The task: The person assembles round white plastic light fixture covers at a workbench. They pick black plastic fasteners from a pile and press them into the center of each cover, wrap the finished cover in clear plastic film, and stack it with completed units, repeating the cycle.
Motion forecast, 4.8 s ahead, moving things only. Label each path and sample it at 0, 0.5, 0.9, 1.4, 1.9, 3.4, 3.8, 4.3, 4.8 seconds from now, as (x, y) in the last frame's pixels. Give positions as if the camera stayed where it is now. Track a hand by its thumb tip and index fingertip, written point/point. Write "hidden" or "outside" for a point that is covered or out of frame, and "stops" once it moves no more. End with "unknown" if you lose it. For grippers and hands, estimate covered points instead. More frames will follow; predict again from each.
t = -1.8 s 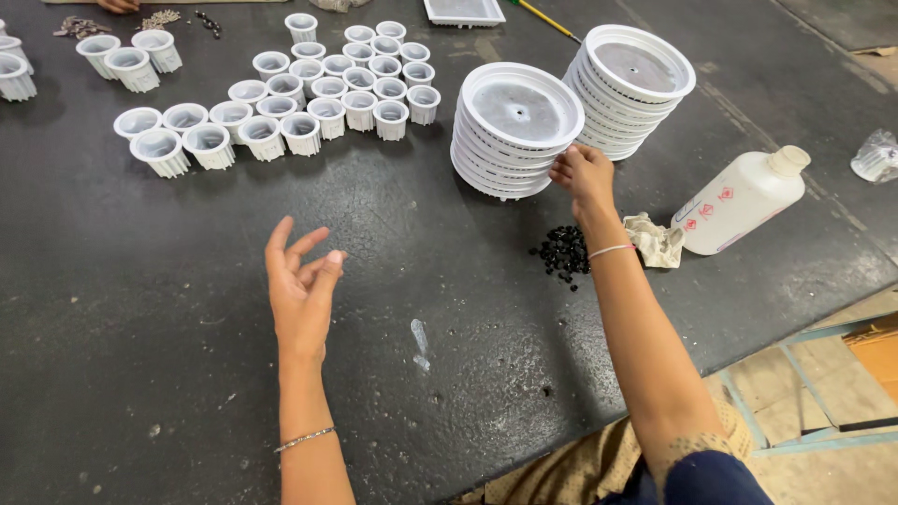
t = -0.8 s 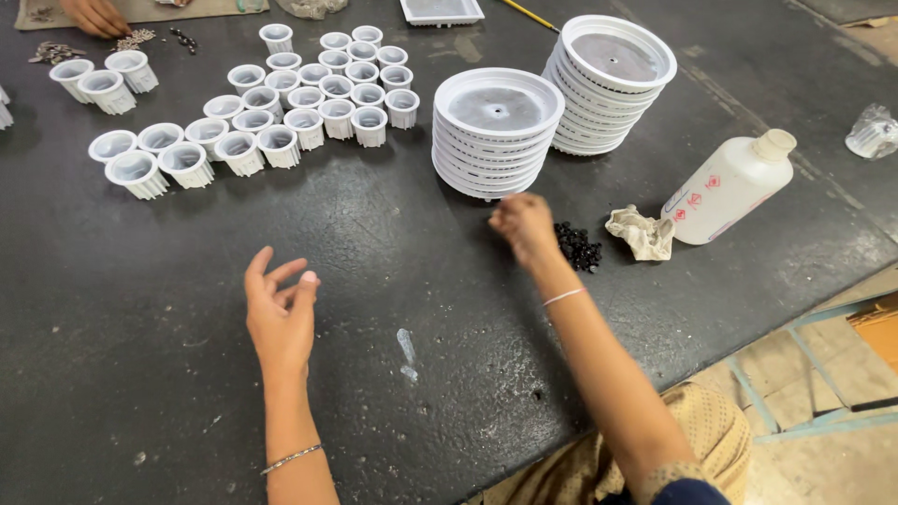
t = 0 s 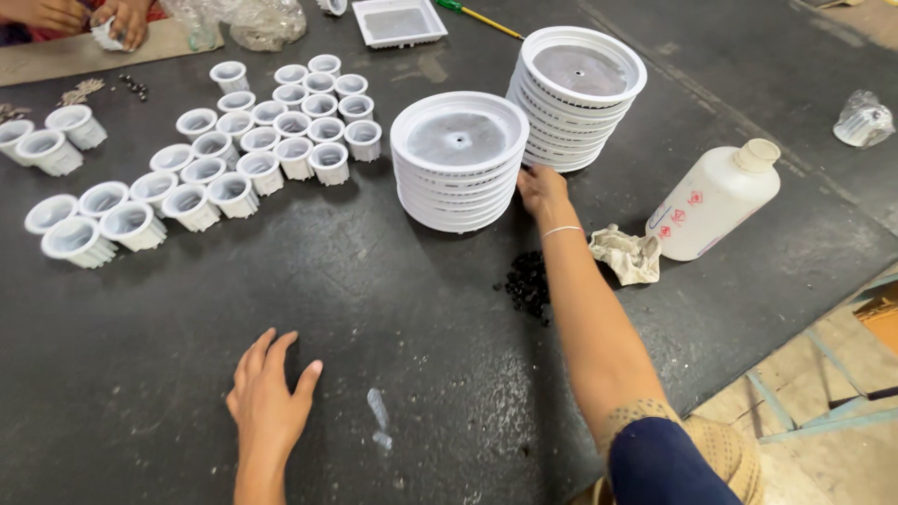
stack of round white covers: (457, 166) (457, 166) (457, 166) (457, 166) (492, 136) hidden hidden (513, 131) (513, 131)
taller stack of round white covers: (575, 98) (581, 84) (593, 74) (607, 96) stops
round white ribbed light cover: hidden hidden hidden hidden hidden outside outside (99, 444) (345, 349)
clear plastic bag: hidden hidden hidden hidden hidden outside outside (58, 483) (346, 359)
left hand: (316, 368)/(289, 336) (323, 359)/(296, 323) (329, 360)/(295, 322) (329, 377)/(294, 338) (320, 382)/(285, 345) outside outside outside (215, 441)/(212, 422)
right hand: (534, 155)/(532, 148) (552, 138)/(551, 123) (582, 126)/(572, 125) (393, 274)/(395, 248) (437, 203)/(450, 183) (468, 249)/(458, 250) (463, 255)/(460, 257) (355, 411)/(332, 374) (433, 308)/(390, 294)

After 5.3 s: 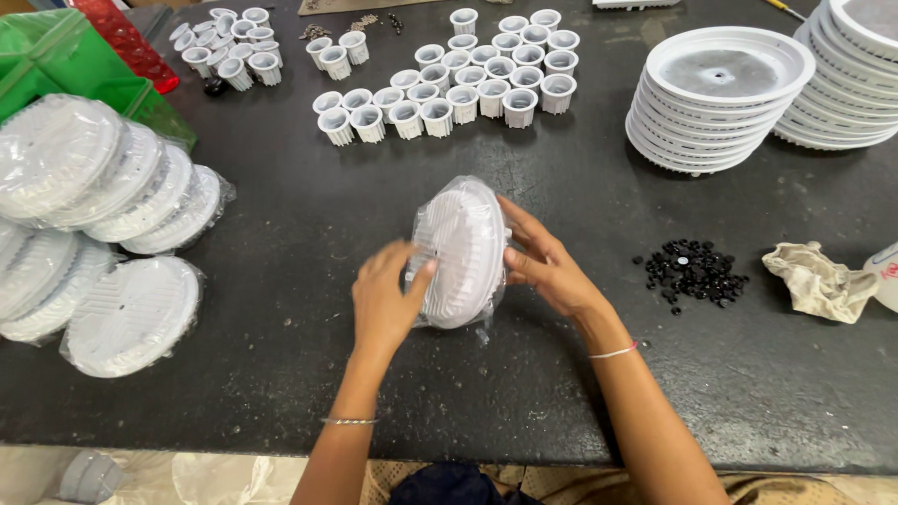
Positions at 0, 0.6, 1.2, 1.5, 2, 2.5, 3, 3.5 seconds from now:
clear plastic bag: (459, 254) (471, 262) (463, 254) (457, 249) (458, 266) (474, 269) (476, 266) (465, 258)
left hand: (434, 261)/(415, 237) (487, 231)/(480, 224) (405, 205)/(401, 200) (418, 193)/(417, 189) (477, 201)/(471, 197) (485, 213)/(480, 208) (382, 204)/(375, 202) (391, 227)/(388, 231)
right hand: (506, 252)/(500, 201) (504, 250)/(504, 235) (531, 228)/(532, 230) (521, 234)/(523, 229) (504, 255)/(498, 251) (550, 257)/(548, 220) (562, 228)/(564, 224) (527, 241)/(520, 241)

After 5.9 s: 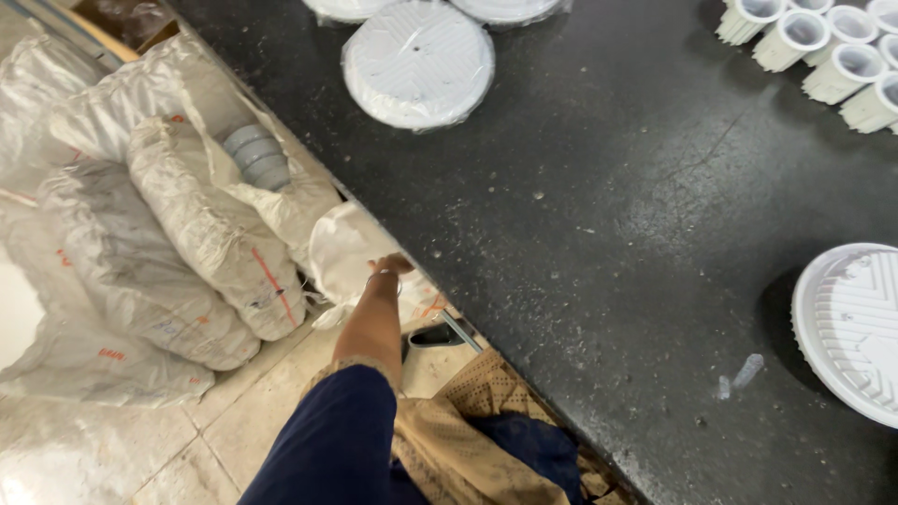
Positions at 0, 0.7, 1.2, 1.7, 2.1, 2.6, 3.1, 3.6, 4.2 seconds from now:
round white ribbed light cover: (863, 330) (830, 321) (802, 303) (756, 302) (723, 304) (736, 314) (774, 340) (782, 340) (784, 341)
small black plastic fastener: hidden hidden hidden hidden hidden hidden (856, 339) (836, 337) (838, 338)

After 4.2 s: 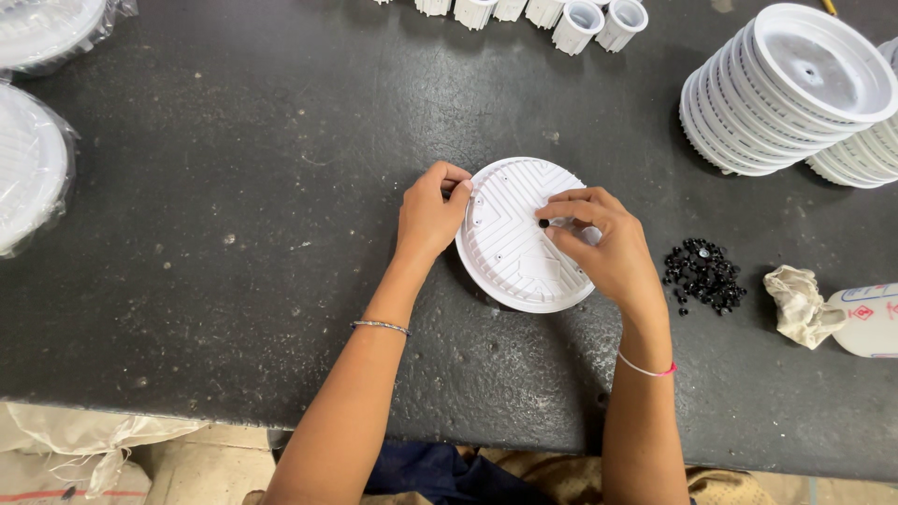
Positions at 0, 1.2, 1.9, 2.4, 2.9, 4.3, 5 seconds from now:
round white ribbed light cover: (530, 233) (525, 230) (580, 258) (574, 198) (526, 199) (532, 217) (441, 150)
small black plastic fastener: (543, 223) (538, 220) (591, 249) (561, 229) (518, 200) (518, 214) (437, 153)
left hand: (467, 184)/(465, 181) (452, 175)/(450, 166) (510, 201)/(495, 161) (423, 151)/(463, 112) (375, 139)/(441, 102) (427, 157)/(472, 134) (316, 138)/(360, 112)
right hand: (549, 235)/(542, 213) (586, 253)/(543, 228) (675, 277)/(649, 259) (773, 195)/(731, 132) (678, 194)/(611, 145) (685, 205)/(611, 145) (449, 256)/(449, 212)

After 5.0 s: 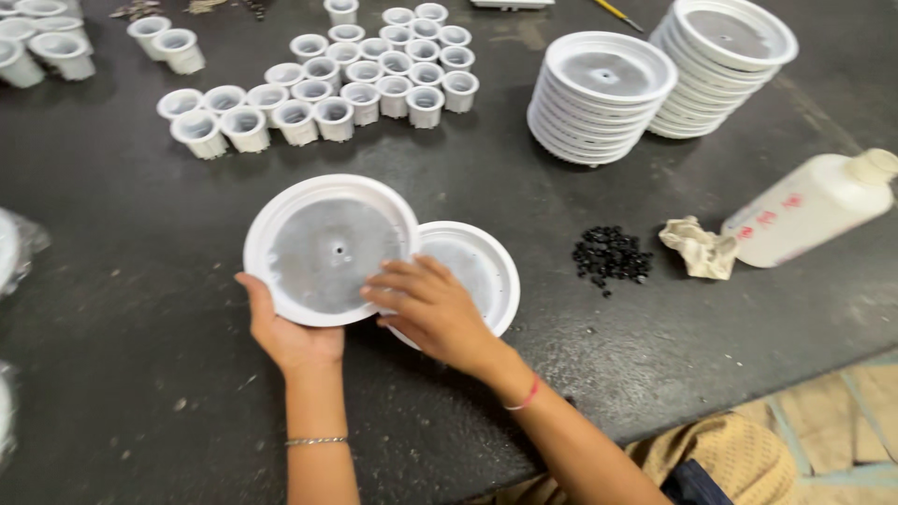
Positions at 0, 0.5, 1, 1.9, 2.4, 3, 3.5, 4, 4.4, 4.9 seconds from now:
round white ribbed light cover: (333, 250) (367, 222) (615, 38) (628, 77) stops
round white ribbed light cover: (456, 283) (456, 283) (456, 283) (456, 283) (457, 285) (465, 273) (467, 275) (471, 284) (471, 280) (474, 271)
small black plastic fastener: (340, 250) (375, 221) (612, 47) (605, 65) hidden hidden hidden hidden hidden hidden
left hand: (239, 277)/(273, 241) (233, 277)/(286, 223) (241, 262)/(281, 228) (306, 251)/(322, 238) (366, 290)/(368, 258) (384, 286)/(380, 244) (382, 280)/(385, 250) (393, 280)/(395, 253) (392, 279)/(394, 252) (384, 277)/(395, 252)
right hand: (388, 328)/(370, 292) (440, 271)/(424, 263) (612, 78)/(612, 72) (569, 143)/(565, 126) (529, 267)/(509, 237) (529, 267)/(511, 240) (531, 264)/(517, 238) (531, 271)/(523, 245) (529, 263)/(522, 238) (535, 242)/(526, 227)

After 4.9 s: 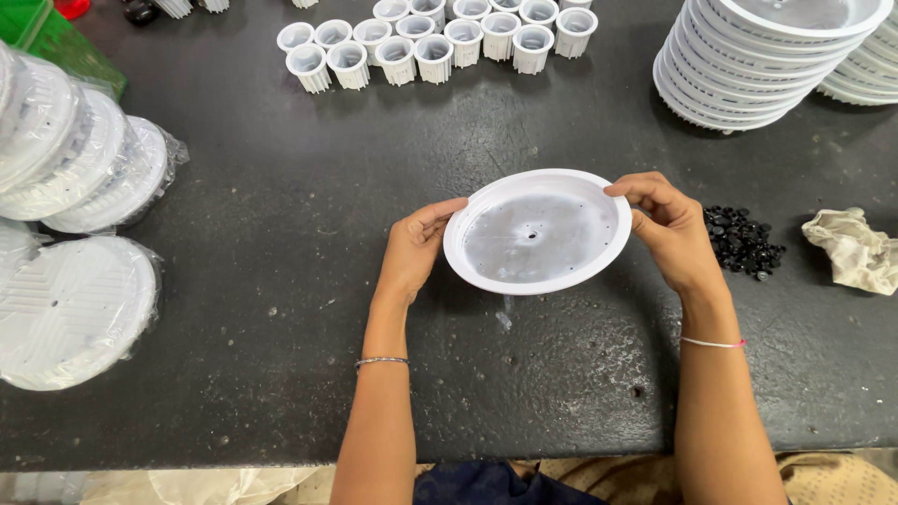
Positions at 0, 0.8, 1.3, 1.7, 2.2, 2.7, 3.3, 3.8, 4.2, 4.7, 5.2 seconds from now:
round white ribbed light cover: (537, 231) (535, 226) (529, 192) (524, 205) (519, 212) (515, 214) (513, 208) (536, 194) (527, 193) (499, 246) (501, 246)
left hand: (449, 227)/(464, 203) (449, 226)/(456, 204) (451, 214)/(454, 193) (457, 212)/(459, 192) (448, 209)/(455, 196) (440, 210)/(451, 199) (433, 213)/(442, 199) (456, 217)/(461, 199) (443, 215)/(448, 199) (430, 221)/(440, 221) (433, 221)/(443, 221)
right hand: (618, 211)/(611, 192) (622, 209)/(614, 197) (613, 194)/(598, 189) (605, 203)/(590, 194) (599, 209)/(583, 203) (593, 210)/(579, 207) (594, 215)/(584, 197) (611, 206)/(605, 191) (604, 208)/(598, 190) (635, 207)/(631, 195) (715, 228)/(723, 211)

